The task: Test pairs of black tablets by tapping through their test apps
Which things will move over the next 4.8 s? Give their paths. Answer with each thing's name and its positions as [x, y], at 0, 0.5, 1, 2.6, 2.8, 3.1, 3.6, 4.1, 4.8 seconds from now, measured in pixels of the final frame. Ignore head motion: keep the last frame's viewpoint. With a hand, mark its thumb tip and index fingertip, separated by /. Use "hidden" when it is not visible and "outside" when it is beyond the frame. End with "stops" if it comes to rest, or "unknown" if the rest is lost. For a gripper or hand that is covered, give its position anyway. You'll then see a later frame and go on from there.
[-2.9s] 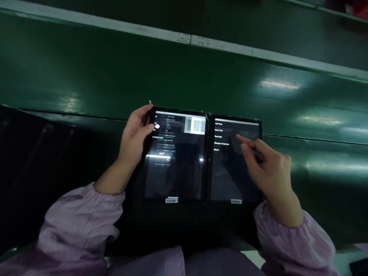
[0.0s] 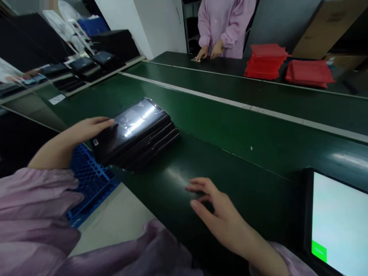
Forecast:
black tablet: hidden hidden [177, 153] [197, 175] [191, 173] [202, 173] [219, 173] [222, 170] [222, 170]
black tablet: [129, 129] [130, 143] [200, 173] [245, 202] [247, 201] [249, 201] [275, 193] stops
left hand: [109, 116]/[107, 118] [121, 121]/[118, 139] [182, 162]/[177, 157] [216, 151]/[215, 144] [185, 148]/[183, 143] [190, 153]/[189, 149] [211, 165]/[208, 151] [202, 154]/[202, 151] [201, 173]/[200, 161]
right hand: [188, 198]/[185, 182] [123, 150]/[159, 137] [212, 183]/[212, 170] [273, 193]/[281, 183] [278, 205]/[288, 192] [282, 209]/[287, 195] [299, 221]/[292, 224] [306, 225]/[300, 236] [290, 240]/[286, 259]

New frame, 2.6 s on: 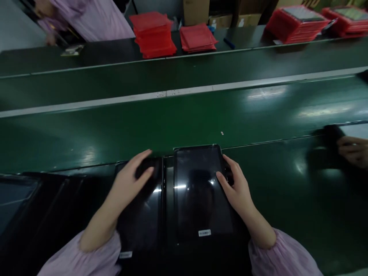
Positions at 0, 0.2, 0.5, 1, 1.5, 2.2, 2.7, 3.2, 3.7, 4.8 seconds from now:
black tablet: [141, 209] [136, 208] [148, 199] [165, 184] stops
black tablet: [202, 195] [202, 194] [205, 191] [216, 175] stops
left hand: [146, 166]/[146, 154] [100, 192]/[99, 182] [109, 196]/[113, 185] [151, 184]/[143, 167] [129, 183]/[132, 176] [143, 204]/[139, 186] [161, 205]/[141, 181] [162, 200]/[141, 178] [149, 201]/[136, 179] [166, 186]/[144, 166]
right hand: [217, 170]/[221, 153] [224, 181]/[228, 158] [228, 182]/[229, 160] [239, 191]/[236, 199] [246, 187]/[247, 198] [241, 215]/[245, 237] [238, 212]/[245, 236] [234, 216]/[239, 238] [234, 206]/[235, 223] [231, 199]/[222, 204]

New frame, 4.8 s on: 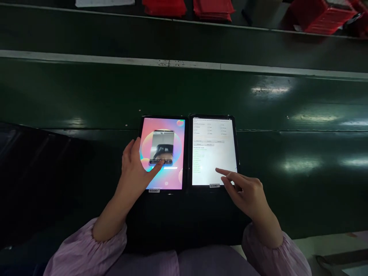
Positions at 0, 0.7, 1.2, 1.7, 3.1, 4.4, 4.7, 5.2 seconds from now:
left hand: [162, 157]/[139, 137] [170, 157]/[140, 129] [149, 153]/[125, 134] [156, 153]/[131, 132] [146, 153]/[132, 136] [146, 150]/[135, 138] stops
right hand: [224, 174]/[214, 178] [222, 187]/[224, 205] [228, 177]/[222, 189] [234, 173]/[223, 172] [233, 178]/[228, 192] [241, 176]/[230, 181] [246, 190]/[234, 180] [214, 196]/[204, 180]

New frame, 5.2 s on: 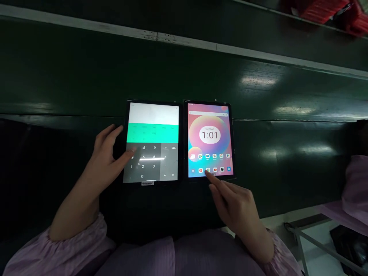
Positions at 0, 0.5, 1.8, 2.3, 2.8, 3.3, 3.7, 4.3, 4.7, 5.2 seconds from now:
left hand: [137, 141]/[121, 126] [127, 136]/[126, 126] [131, 140]/[131, 119] [130, 140]/[131, 119] [130, 140]/[131, 119] [129, 142]/[130, 122] [119, 137]/[117, 124] [118, 131]/[111, 121] [117, 132]/[113, 123] [118, 130]/[114, 122]
right hand: [214, 185]/[201, 170] [189, 168]/[183, 158] [152, 152]/[151, 150] [136, 168]/[136, 161] [171, 138]/[169, 134] [168, 139]/[165, 135] [220, 177]/[209, 183] [228, 172]/[213, 169] [215, 177]/[203, 178] [219, 158]/[211, 152]

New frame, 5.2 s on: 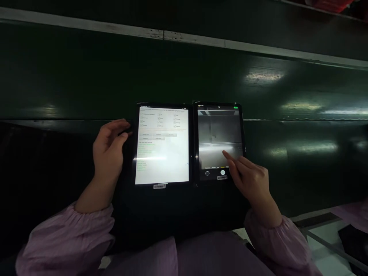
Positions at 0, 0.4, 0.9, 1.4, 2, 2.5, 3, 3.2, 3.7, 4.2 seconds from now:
left hand: [128, 134]/[125, 126] [129, 134]/[126, 125] [130, 136]/[129, 126] [141, 141]/[132, 122] [141, 159]/[133, 126] [145, 178]/[135, 132] [143, 177]/[135, 130] [143, 175]/[137, 129] [139, 155]/[119, 117] [127, 127]/[116, 118]
right hand: [231, 162]/[221, 155] [238, 178]/[221, 175] [213, 178]/[203, 175] [164, 198]/[162, 186] [176, 188]/[168, 175] [238, 144]/[226, 142] [242, 136]/[231, 135] [243, 135]/[232, 134] [221, 152]/[209, 150] [246, 135]/[233, 140]

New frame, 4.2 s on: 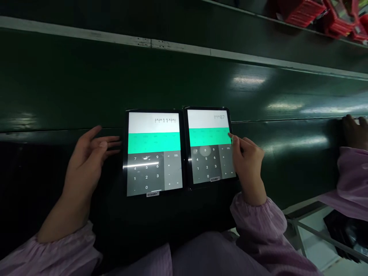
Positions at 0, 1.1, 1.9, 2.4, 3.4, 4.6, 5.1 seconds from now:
left hand: [115, 134]/[102, 126] [126, 147]/[122, 134] [128, 148]/[125, 134] [134, 155]/[127, 133] [134, 153]/[128, 133] [133, 126]/[124, 112] [130, 126]/[123, 112]
right hand: [234, 136]/[223, 141] [177, 158]/[176, 160] [171, 142]/[175, 153] [166, 148]/[168, 157] [173, 141]/[176, 154] [224, 125]/[213, 127] [198, 142]/[189, 142]

